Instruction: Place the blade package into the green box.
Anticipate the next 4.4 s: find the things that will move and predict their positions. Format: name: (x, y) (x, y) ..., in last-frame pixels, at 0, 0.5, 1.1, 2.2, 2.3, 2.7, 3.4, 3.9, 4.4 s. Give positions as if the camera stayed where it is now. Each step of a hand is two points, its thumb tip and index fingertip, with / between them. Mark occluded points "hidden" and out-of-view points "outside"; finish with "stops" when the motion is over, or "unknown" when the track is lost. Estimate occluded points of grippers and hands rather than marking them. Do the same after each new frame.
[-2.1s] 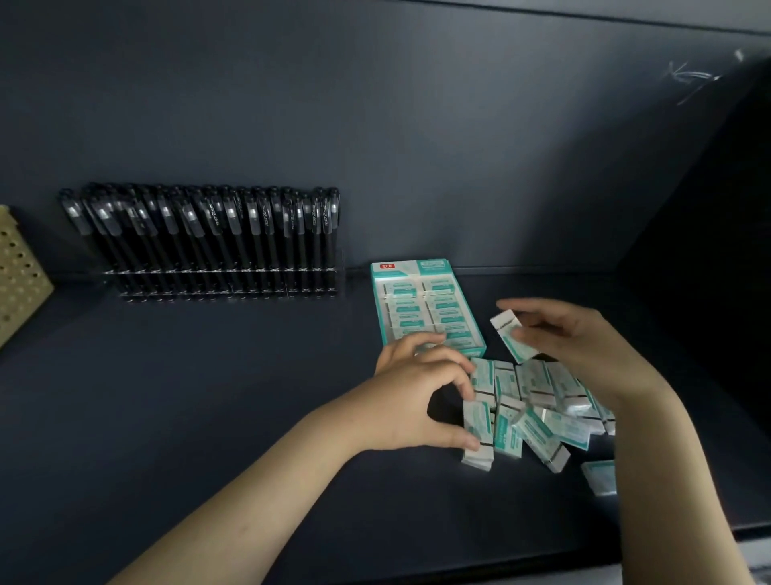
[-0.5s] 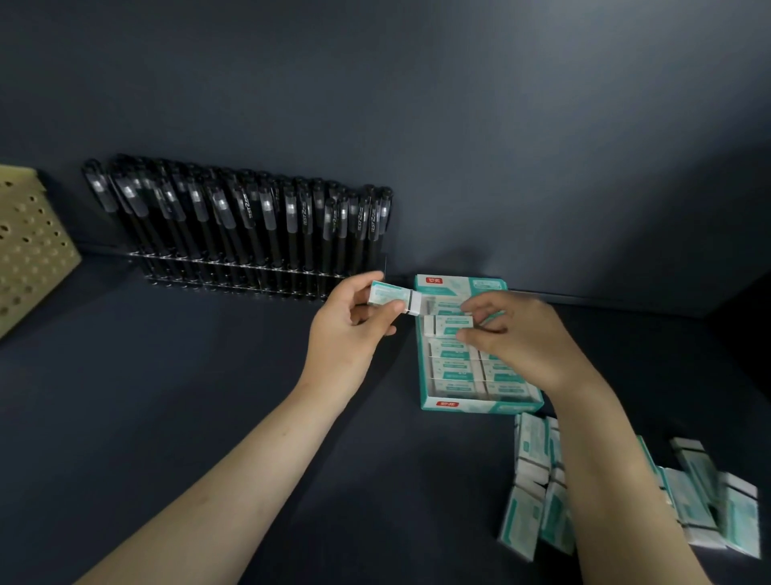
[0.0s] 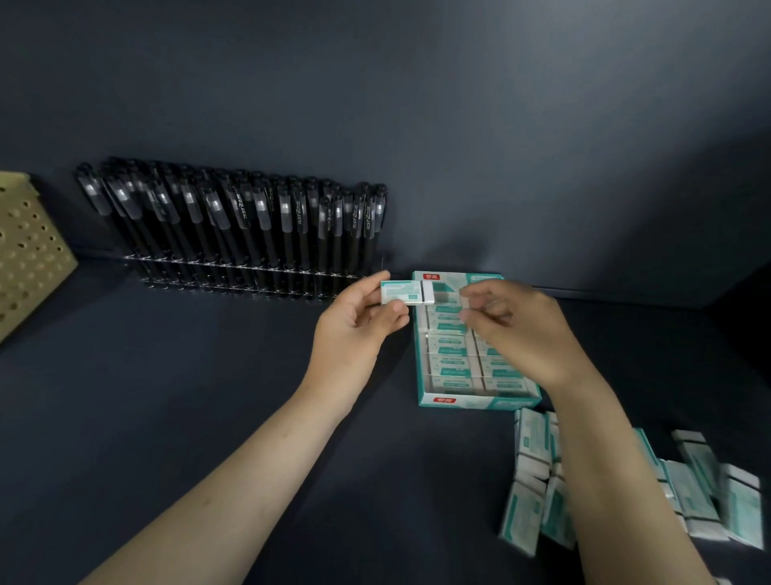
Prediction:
white and teal blade package: (407, 292) (449, 301) (504, 317) (495, 324) stops
white and teal blade package: (523, 516) (523, 516) (523, 516) (523, 516) (523, 516) (523, 516) (466, 476) (451, 466) (416, 343)
white and teal blade package: (558, 510) (558, 510) (558, 510) (558, 510) (558, 510) (558, 510) (542, 510) (526, 495) (518, 374)
left hand: (400, 306)/(391, 275) (437, 315)/(443, 303) (428, 336)/(439, 315) (430, 334)/(440, 315) (439, 338)/(445, 322) (544, 568)/(554, 473) (449, 506)/(463, 457) (433, 486)/(447, 456) (401, 351)/(392, 339)
right hand: (461, 312)/(458, 291) (474, 282)/(463, 284) (499, 313)/(505, 290) (497, 332)/(485, 315) (504, 333)/(492, 304) (572, 475)/(569, 448) (533, 484)/(530, 469) (527, 537)/(530, 480) (523, 401)/(526, 383)

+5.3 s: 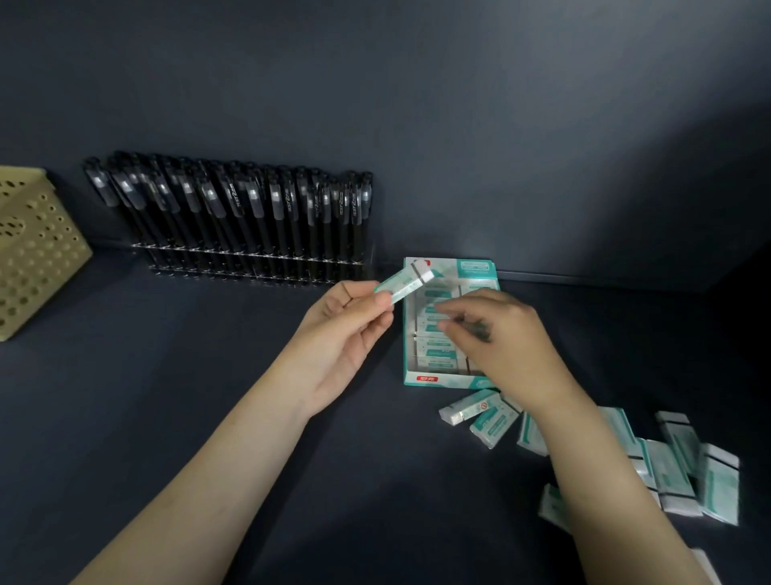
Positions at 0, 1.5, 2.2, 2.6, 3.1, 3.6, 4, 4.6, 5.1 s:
white and teal blade package: (404, 281) (484, 326) stops
white and teal blade package: (469, 406) (469, 406) (470, 426) (451, 388) (399, 330) (380, 313) (391, 305) (434, 321) (485, 346)
white and teal blade package: (565, 422) (565, 422) (565, 422) (564, 423) (495, 352) (441, 347) (434, 345) stops
left hand: (385, 299)/(384, 288) (418, 343)/(432, 318) (461, 436)/(447, 405) (437, 367)/(426, 371) (381, 315)/(376, 333) (365, 300)/(360, 323) (373, 300)/(372, 316) (410, 312)/(418, 321) (435, 369)/(437, 339)
right hand: (441, 324)/(435, 310) (475, 338)/(468, 327) (526, 430)/(523, 412) (537, 435)/(543, 407) (495, 369)/(514, 331) (444, 355)/(460, 347) (437, 346)/(440, 341) (455, 338)/(454, 308) (498, 359)/(501, 338)

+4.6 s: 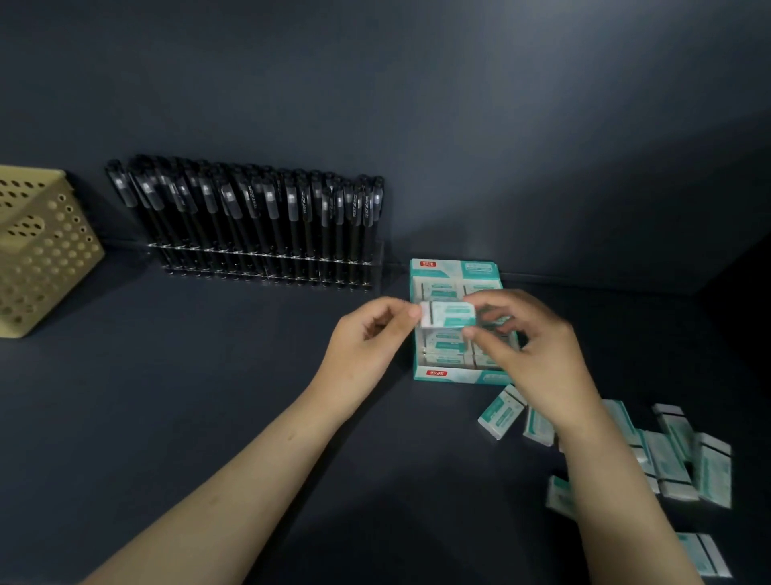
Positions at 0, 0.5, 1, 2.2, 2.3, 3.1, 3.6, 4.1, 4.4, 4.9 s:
white and teal blade package: (448, 315) (494, 341) stops
white and teal blade package: (502, 411) (502, 411) (502, 411) (494, 421) (493, 420) (402, 315) (393, 308) (398, 305) (412, 307) (452, 338)
white and teal blade package: (574, 433) (574, 433) (574, 433) (580, 421) (583, 419) (485, 331) (461, 352) (445, 358) stops
left hand: (422, 308)/(430, 317) (446, 363)/(446, 336) (450, 365)/(447, 338) (491, 433)/(490, 404) (495, 438)/(480, 403) (401, 331)/(391, 321) (391, 320)/(381, 313) (395, 317)/(390, 311) (408, 322)/(404, 307) (448, 355)/(438, 316)
right hand: (464, 334)/(464, 305) (504, 354)/(507, 334) (504, 355)/(502, 340) (585, 437)/(594, 408) (588, 438)/(605, 407) (480, 307)/(486, 311) (472, 342)/(462, 339) (462, 348)/(450, 339) (476, 320)/(467, 309) (465, 343)/(468, 310)

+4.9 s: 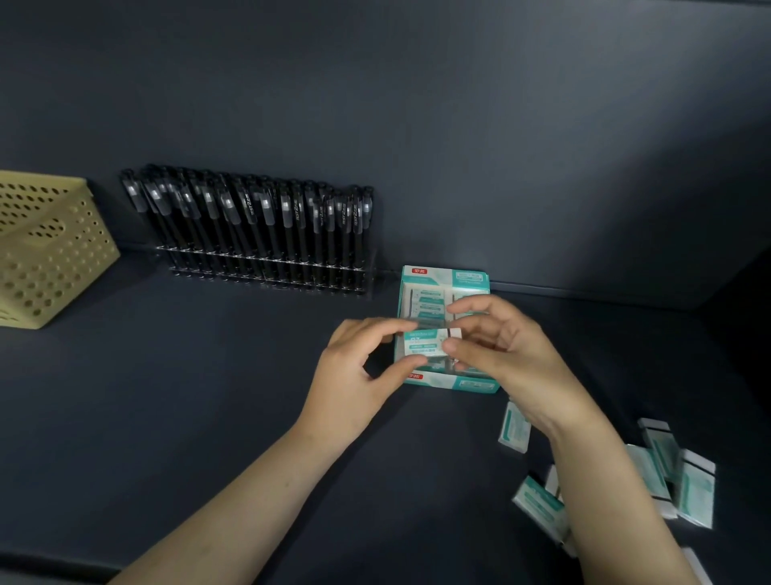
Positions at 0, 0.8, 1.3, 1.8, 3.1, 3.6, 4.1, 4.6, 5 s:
white and teal blade package: (431, 343) (470, 362) (473, 363) hidden (477, 368) stops
white and teal blade package: (620, 462) (620, 462) (620, 462) (620, 462) (441, 277) (433, 289) stops
white and teal blade package: (575, 454) (575, 454) (575, 454) (575, 454) (393, 269) (394, 268) (394, 266) (420, 269) (475, 286)
left hand: (423, 358)/(416, 320) (426, 374)/(427, 358) (426, 373)/(428, 355) (521, 432)/(524, 372) (398, 273)/(394, 243) (395, 271)/(383, 234) (399, 263)/(379, 253) (399, 263)/(401, 261) (408, 300)/(430, 285)
right hand: (442, 347)/(447, 316) (457, 364)/(451, 350) (459, 356)/(450, 355) (617, 441)/(612, 404) (441, 280)/(453, 273) (437, 299)/(447, 290) (436, 297)/(431, 284) (429, 288)/(424, 265) (491, 274)/(481, 269)

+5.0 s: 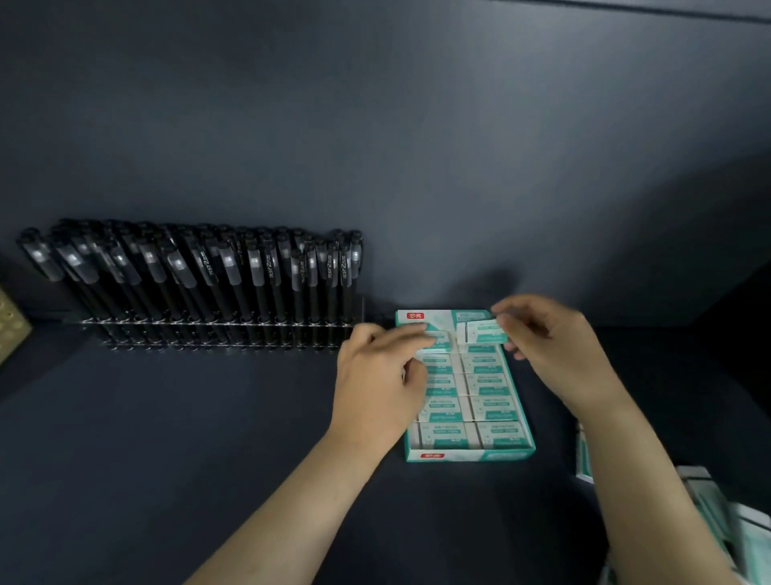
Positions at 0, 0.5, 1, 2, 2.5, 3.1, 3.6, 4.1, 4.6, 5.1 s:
white and teal blade package: (584, 456) hidden hidden (610, 463) (605, 444) (508, 371) (434, 367) (428, 360) (431, 370) (431, 370)
white and teal blade package: hidden hidden hidden (658, 584) (561, 521) (394, 355) (375, 339) (378, 341) (450, 340) (481, 363)
left hand: (411, 357)/(434, 335) (408, 359)/(430, 336) (411, 360)/(430, 331) outside/(655, 548) (576, 545)/(589, 523) (399, 372)/(397, 340) (373, 354)/(370, 332) (374, 355)/(368, 325) (394, 362)/(410, 341) (416, 389)/(419, 349)
right hand: (500, 318)/(491, 314) (478, 350)/(477, 329) (478, 344)/(478, 344) (595, 464)/(589, 437) (591, 462)/(587, 429) (534, 350)/(502, 351) (444, 377)/(437, 354) (437, 374)/(433, 350) (474, 338)/(471, 328) (487, 374)/(488, 349)

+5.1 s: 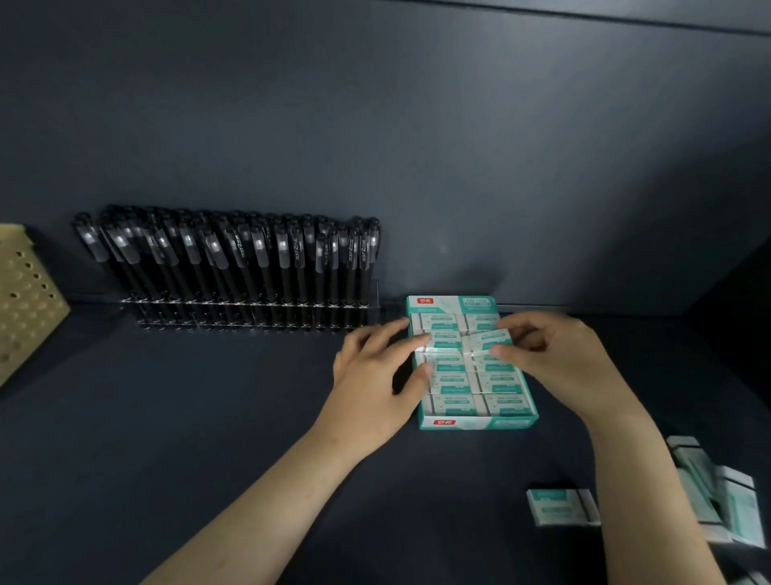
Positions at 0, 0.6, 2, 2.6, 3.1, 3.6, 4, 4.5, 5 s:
white and teal blade package: (563, 507) (563, 507) (448, 363) (424, 336) (413, 332) (443, 359) (505, 361) (493, 363) (492, 359)
white and teal blade package: (665, 497) (665, 497) (568, 441) (514, 371) (447, 358) stops
left hand: (429, 362)/(431, 328) (430, 363)/(431, 325) (453, 390)/(435, 354) (425, 356)/(417, 333) (413, 346)/(409, 323) (446, 371)/(436, 335) (434, 373)/(441, 349) (428, 373)/(438, 348) (425, 374)/(438, 350)
right hand: (493, 352)/(494, 329) (490, 345)/(493, 333) (578, 435)/(584, 422) (523, 392)/(529, 365) (455, 367)/(457, 338) (467, 365)/(467, 335) (515, 343)/(503, 324) (493, 381)/(497, 362) (501, 373)/(487, 367)

